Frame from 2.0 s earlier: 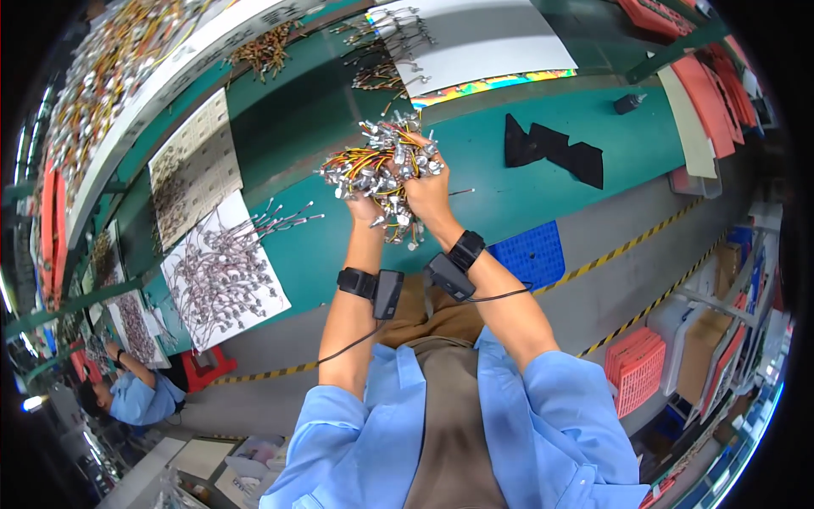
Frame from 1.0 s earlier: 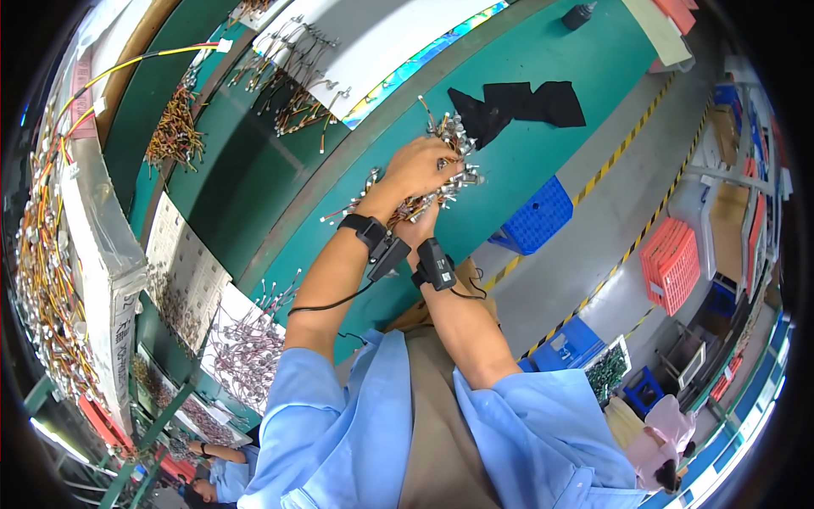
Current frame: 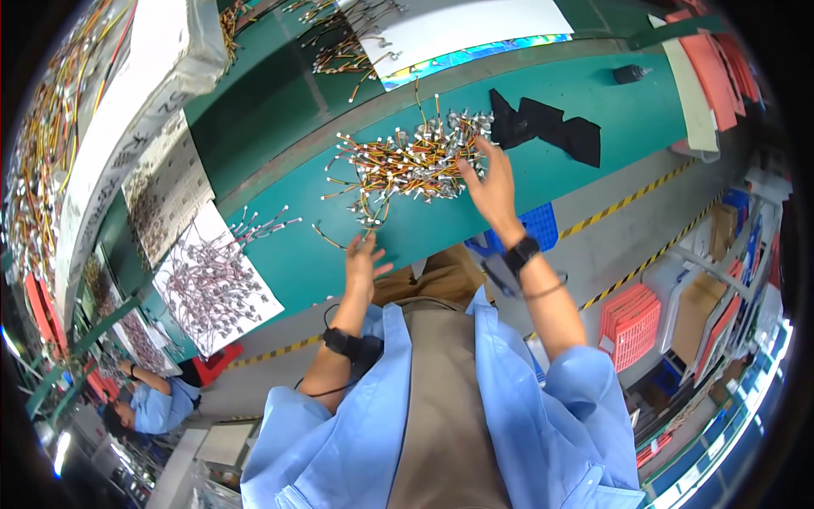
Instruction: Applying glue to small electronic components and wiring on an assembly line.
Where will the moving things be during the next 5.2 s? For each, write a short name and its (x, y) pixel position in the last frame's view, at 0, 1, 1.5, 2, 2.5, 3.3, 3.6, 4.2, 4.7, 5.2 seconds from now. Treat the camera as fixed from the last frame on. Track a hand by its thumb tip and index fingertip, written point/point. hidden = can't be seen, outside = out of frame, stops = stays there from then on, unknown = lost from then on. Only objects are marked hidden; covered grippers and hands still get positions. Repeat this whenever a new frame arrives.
dark grey glue bottle: (630, 74) (630, 74) (630, 74) (630, 74) (630, 74) (630, 74) (636, 76) (630, 74) (557, 94) (563, 90)
potentiometer with red and yellow wires: (328, 238) (328, 238) (328, 238) (333, 220) (355, 205) (362, 227) (361, 229) (364, 220) (372, 223) (372, 223)
left hand: (378, 237)/(371, 234) (364, 123)/(370, 132) (329, 202)/(314, 199) (338, 232)/(323, 227) (354, 226)/(337, 218) (363, 230)/(342, 237) (360, 226)/(341, 233) (369, 218)/(355, 225) (494, 193)/(478, 186) (465, 159)/(443, 147)
right hand: (463, 163)/(480, 141) (418, 184)/(450, 163) (455, 210)/(483, 187) (554, 261)/(560, 256) (614, 245)/(615, 243) (642, 92)/(619, 88) (638, 75)/(613, 65) (633, 71)/(618, 62) (567, 77)/(545, 79) (571, 75)/(550, 78)

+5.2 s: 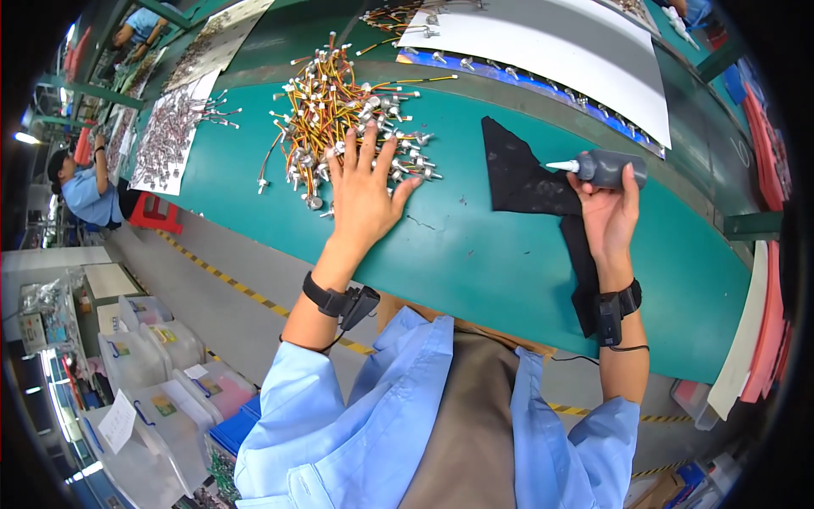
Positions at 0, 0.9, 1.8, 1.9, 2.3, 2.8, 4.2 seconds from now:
dark grey glue bottle: (605, 169) (650, 172) (675, 159) (675, 156) (662, 171) (623, 160) (630, 166)
potentiometer with red and yellow wires: hidden hidden (475, 93) (482, 98) (492, 121) (523, 105) (525, 126)
left hand: (413, 180)/(394, 143) (362, 92)/(351, 92) (447, 92)/(449, 77) (462, 98)/(464, 83) (485, 138)/(487, 126) (525, 129)/(520, 97) (519, 154)/(524, 136)
right hand: (631, 166)/(601, 156) (670, 176)/(649, 163) (692, 166)/(669, 149) (694, 167)/(671, 148) (677, 183)/(654, 161) (642, 165)/(618, 152) (629, 195)/(650, 152)

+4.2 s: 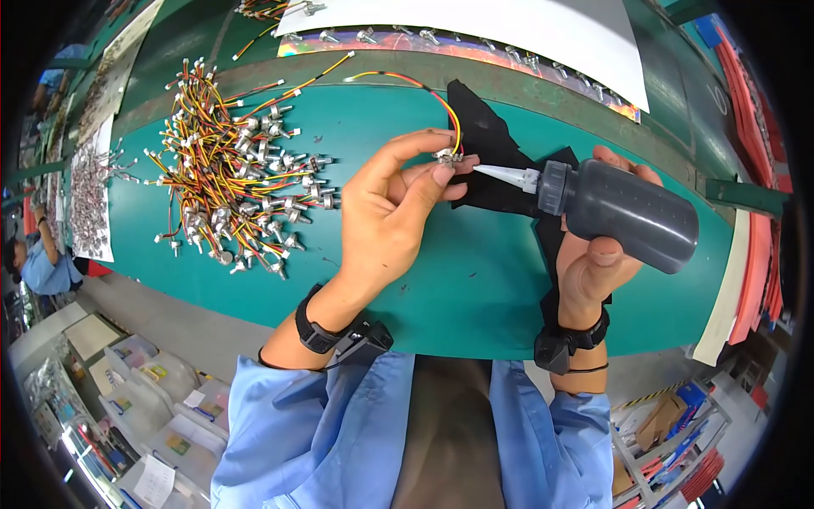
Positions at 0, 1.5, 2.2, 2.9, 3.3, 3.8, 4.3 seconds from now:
dark grey glue bottle: (613, 210) (610, 227) (614, 226) (616, 226) (619, 223) (611, 143) (599, 140)
potentiometer with red and yellow wires: (448, 127) (452, 149) (453, 151) (452, 149) (449, 148) (438, 145) (415, 128)
left hand: (443, 170)/(448, 141) (447, 186)/(456, 163) (448, 186)/(455, 161) (449, 187)/(455, 163) (448, 188)/(454, 163) (441, 181)/(443, 153) (422, 166)/(425, 146)
right hand: (605, 253)/(635, 152) (593, 290)/(642, 174) (590, 266)/(639, 169) (590, 262)/(636, 171) (592, 259)/(641, 171) (637, 146)/(609, 125) (630, 138)/(604, 126)

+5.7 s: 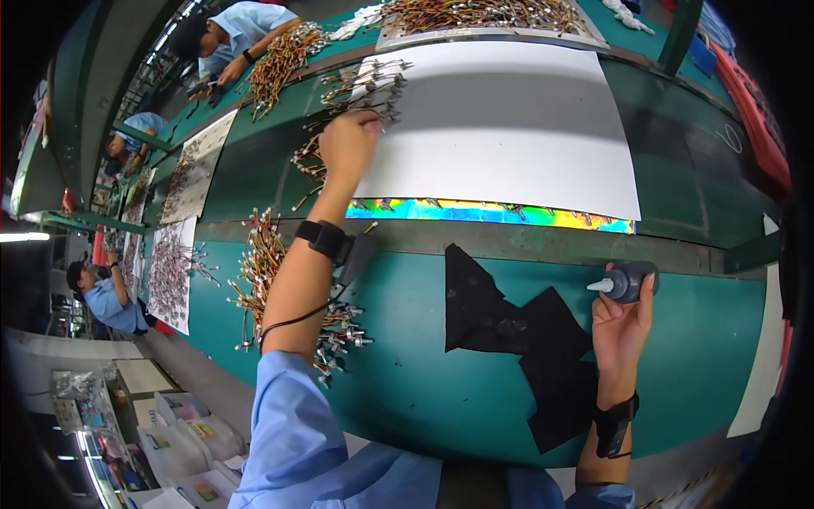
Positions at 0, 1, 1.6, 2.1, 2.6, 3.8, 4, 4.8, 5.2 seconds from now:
dark grey glue bottle: (627, 281) (623, 277) (622, 275) (624, 273) (618, 271) (622, 272) (621, 276) (585, 342) (578, 362)
potentiometer with red and yellow wires: hidden hidden hidden hidden (324, 291) (334, 299) (328, 297) (466, 286) (458, 297)
left hand: (377, 123)/(373, 119) (329, 177)/(328, 170) (321, 299)/(316, 288) (346, 314)/(335, 302) (323, 298)/(320, 281) (315, 305)/(313, 289) (323, 312)/(320, 290) (455, 327)/(456, 306) (456, 335)/(461, 317)
right hand: (651, 277)/(630, 266) (648, 270)/(626, 263) (650, 272)/(633, 271) (651, 265)/(632, 264) (649, 267)/(630, 267) (646, 266)/(628, 267) (645, 267)/(628, 269) (593, 372)/(606, 292) (566, 394)/(609, 308)

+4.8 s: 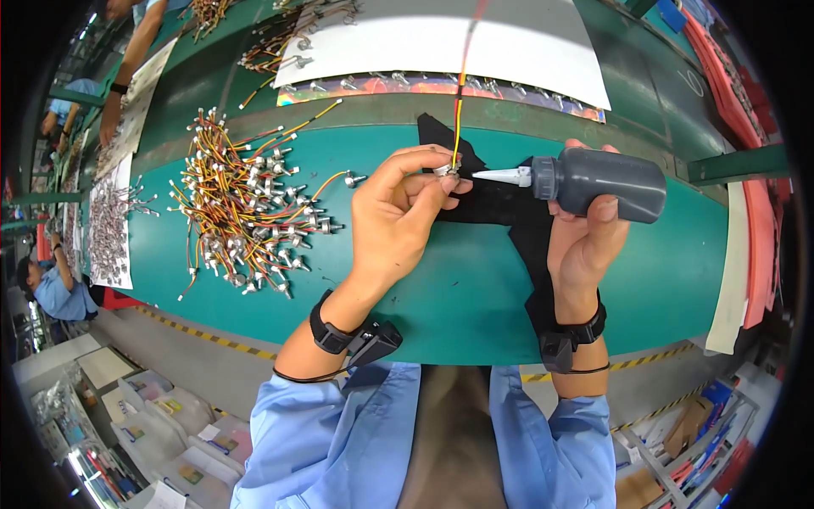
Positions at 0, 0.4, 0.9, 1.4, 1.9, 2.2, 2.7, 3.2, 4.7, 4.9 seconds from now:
dark grey glue bottle: (595, 183) (594, 202) (592, 204) (591, 204) (590, 206) (594, 208) (595, 204) (598, 172) (622, 164) (625, 166)
potentiometer with red and yellow wires: (457, 134) (449, 144) (460, 151) (460, 153) (461, 155) (461, 155) (457, 153) (459, 156) outside outside
left hand: (447, 182)/(445, 157) (450, 188)/(453, 168) (451, 193)/(457, 173) unknown
right hand: (619, 201)/(603, 142) (599, 225)/(609, 156) (588, 231)/(606, 156) (582, 227)/(607, 158) (576, 230)/(605, 158) (578, 232)/(609, 160) (581, 225)/(613, 158) (603, 176)/(600, 150) (644, 165)/(628, 157) (646, 170)/(626, 157)

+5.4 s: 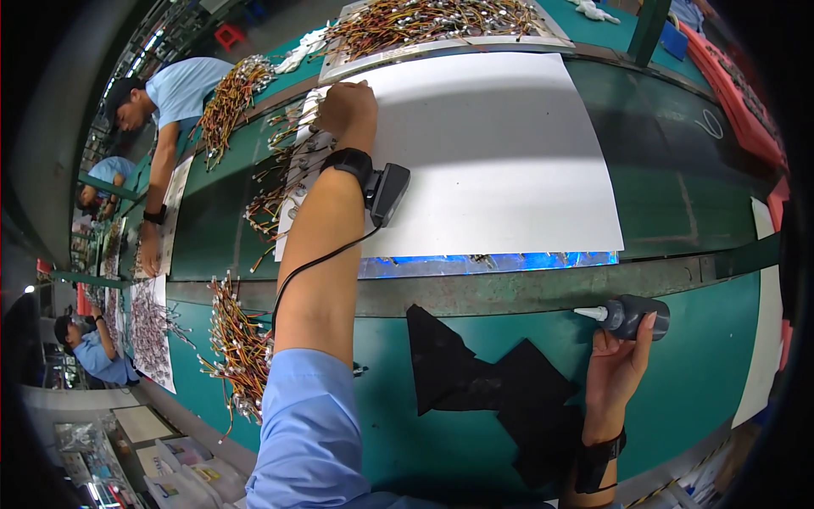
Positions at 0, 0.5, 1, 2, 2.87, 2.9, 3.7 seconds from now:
dark grey glue bottle: (632, 317) (631, 315) (626, 312) (627, 305) (608, 332) (606, 338) (542, 447)
potentiometer with red and yellow wires: (365, 87) (366, 89) (343, 95) hidden hidden hidden hidden
potentiometer with red and yellow wires: (359, 369) (359, 369) (359, 369) (355, 354) (382, 379) (390, 375) (414, 382)
left hand: (362, 85)/(356, 91) (352, 79)/(347, 85) (245, 79)/(248, 88) (365, 359)/(354, 353) (374, 398)/(373, 386) (383, 396)/(382, 383) (423, 408)/(421, 396)
right hand: (657, 315)/(634, 302) (653, 313)/(633, 301) (646, 303)/(632, 301) (651, 294)/(635, 300) (635, 330)/(613, 330) (633, 337)/(611, 331) (524, 483)/(580, 385)

